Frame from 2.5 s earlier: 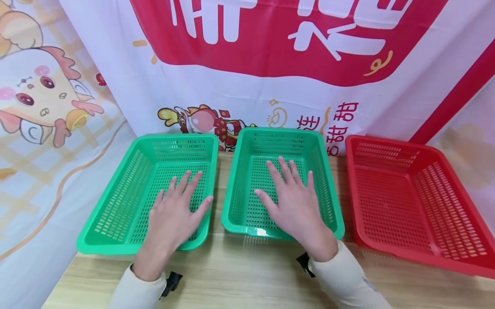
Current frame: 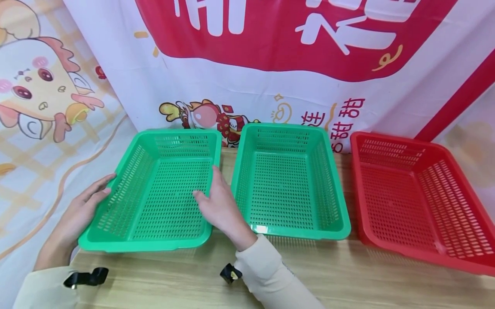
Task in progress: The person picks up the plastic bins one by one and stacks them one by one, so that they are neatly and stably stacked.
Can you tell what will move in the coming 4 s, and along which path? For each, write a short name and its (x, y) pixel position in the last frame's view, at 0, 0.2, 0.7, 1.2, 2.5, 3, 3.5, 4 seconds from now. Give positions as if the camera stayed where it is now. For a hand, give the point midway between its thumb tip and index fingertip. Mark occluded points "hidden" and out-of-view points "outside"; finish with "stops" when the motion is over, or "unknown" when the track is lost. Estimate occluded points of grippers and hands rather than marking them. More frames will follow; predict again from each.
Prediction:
green plastic basket: (159, 191) (157, 191) (153, 191) (150, 190) (153, 180) (161, 176) (178, 168) (203, 165)
left hand: (109, 179) (108, 179) (105, 183) (98, 182) (95, 174) (99, 167) (112, 156) (135, 152)
right hand: (202, 174) (201, 176) (199, 178) (197, 176) (206, 163) (216, 157) (236, 149) (262, 147)

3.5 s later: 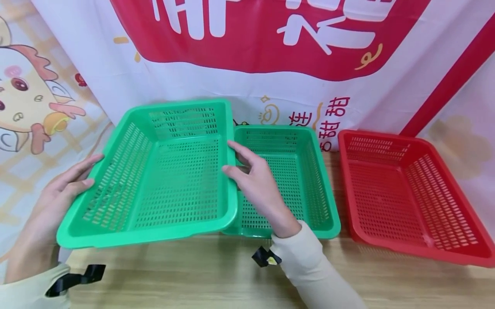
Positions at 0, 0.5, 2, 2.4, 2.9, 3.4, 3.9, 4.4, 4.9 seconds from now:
green plastic basket: (162, 174) (188, 170) (270, 166) (274, 168) (274, 173) (275, 175) (275, 177) stops
left hand: (93, 164) (118, 159) (206, 153) (214, 157) (217, 162) (219, 165) (221, 168) stops
right hand: (222, 153) (248, 150) (328, 152) (326, 157) (321, 162) (321, 168) (321, 170) (320, 172) (320, 174)

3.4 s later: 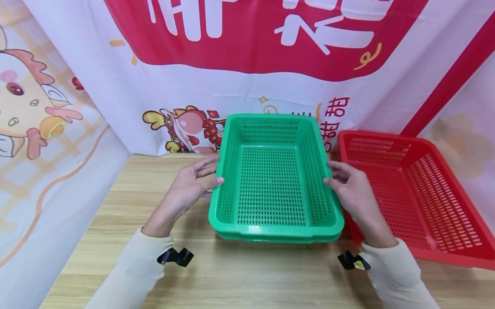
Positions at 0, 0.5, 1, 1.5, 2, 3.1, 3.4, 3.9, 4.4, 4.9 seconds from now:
left hand: (218, 167) (219, 170) (220, 172) (220, 173) (221, 173) stops
right hand: (321, 169) (321, 171) (320, 174) (320, 175) (321, 176) (322, 180) stops

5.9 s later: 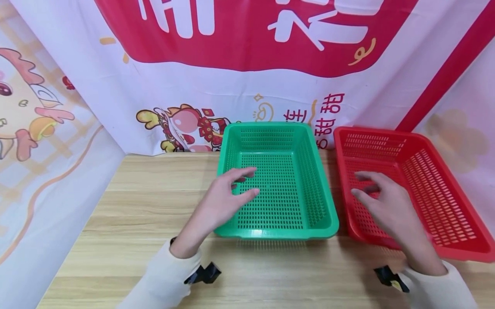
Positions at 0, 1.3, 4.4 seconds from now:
red plastic basket: (398, 190) (398, 190) (416, 187)
left hand: (254, 179) (336, 186) (365, 186)
right hand: (348, 184) (420, 185) unknown

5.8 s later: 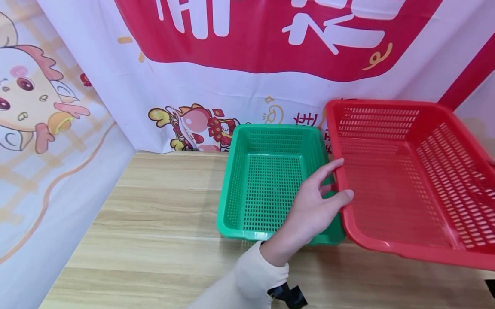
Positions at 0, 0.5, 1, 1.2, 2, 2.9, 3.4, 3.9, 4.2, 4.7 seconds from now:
red plastic basket: (405, 179) (377, 171) (348, 166) (336, 165) (291, 167) (282, 175) stops
left hand: (347, 175) (314, 166) (279, 160) (266, 156) (225, 161) (224, 173) (223, 177) stops

